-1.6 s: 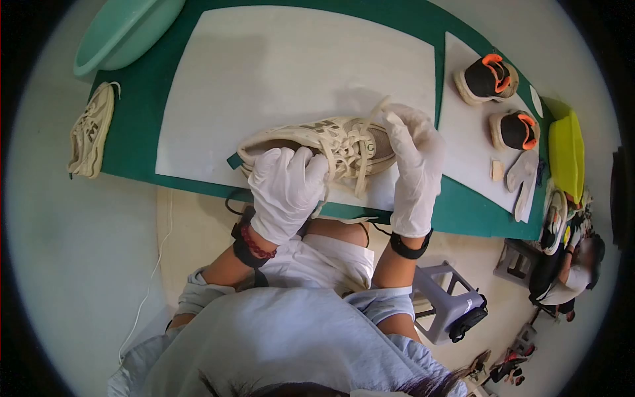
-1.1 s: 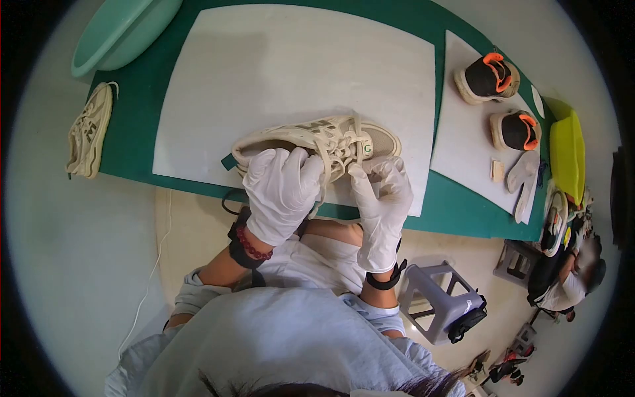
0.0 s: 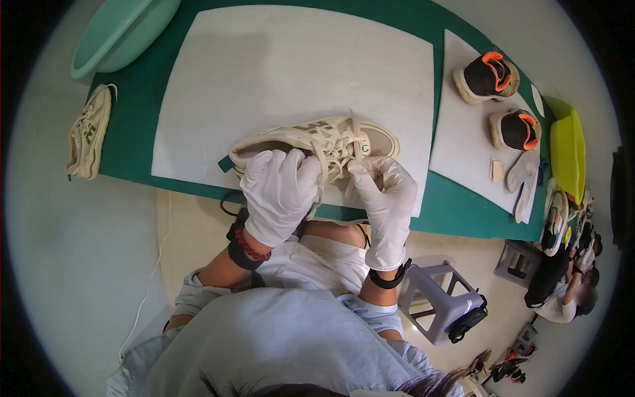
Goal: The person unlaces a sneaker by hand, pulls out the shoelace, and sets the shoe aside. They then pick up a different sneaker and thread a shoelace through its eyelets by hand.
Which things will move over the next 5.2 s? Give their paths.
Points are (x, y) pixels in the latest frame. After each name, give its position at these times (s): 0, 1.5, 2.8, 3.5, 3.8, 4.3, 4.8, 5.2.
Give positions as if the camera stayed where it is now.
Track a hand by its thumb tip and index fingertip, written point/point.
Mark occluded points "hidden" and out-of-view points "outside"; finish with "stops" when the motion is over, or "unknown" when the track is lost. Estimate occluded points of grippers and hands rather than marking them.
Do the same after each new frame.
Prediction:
right hand: (353, 164)/(357, 172) (347, 176)/(359, 184) (349, 174)/(360, 184) (353, 174)/(357, 182) (353, 170)/(355, 175) (353, 171)/(358, 178) (350, 178)/(359, 192) (350, 179)/(360, 193)

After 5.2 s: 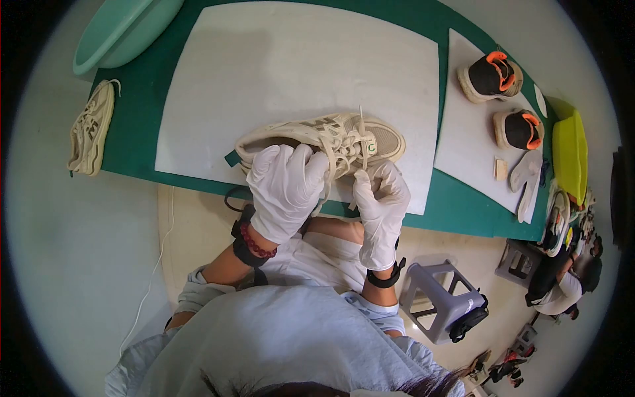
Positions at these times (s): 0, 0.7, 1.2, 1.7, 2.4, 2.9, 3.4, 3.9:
cream shoelace: (351, 149) (352, 148) (352, 148) (352, 148) (350, 147) (348, 151) (347, 154) (338, 165)
right hand: (356, 176)/(366, 190) (361, 168)/(362, 179) (360, 167)/(363, 183) (358, 171)/(364, 186) (360, 163)/(363, 172) (351, 176)/(357, 188) (353, 181)/(354, 186) (345, 254)/(343, 241)

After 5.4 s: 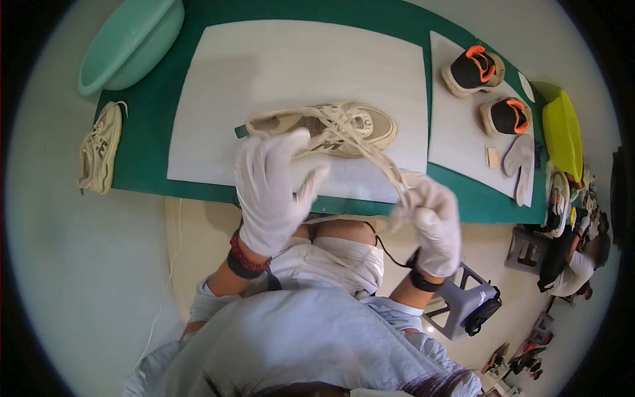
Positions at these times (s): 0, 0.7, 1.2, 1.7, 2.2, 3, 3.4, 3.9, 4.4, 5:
cream shoelace: (357, 141) (362, 84) (335, 111) stops
left hand: (317, 168)/(306, 137) (219, 65)/outside (268, 141)/(268, 116) (316, 142)/(314, 132) (277, 161)/(277, 137) (316, 156)/(307, 135) (310, 150)/(307, 134) (315, 139)/(310, 128) stops
right hand: (417, 214)/(392, 172) (466, 114)/(514, 71) (354, 163)/(361, 138) (326, 148)/(336, 145) (327, 152)/(336, 140) (327, 146)/(331, 141) (325, 146)/(329, 144) (325, 147)/(331, 145) (327, 152)/(333, 146) (325, 152)/(332, 142)

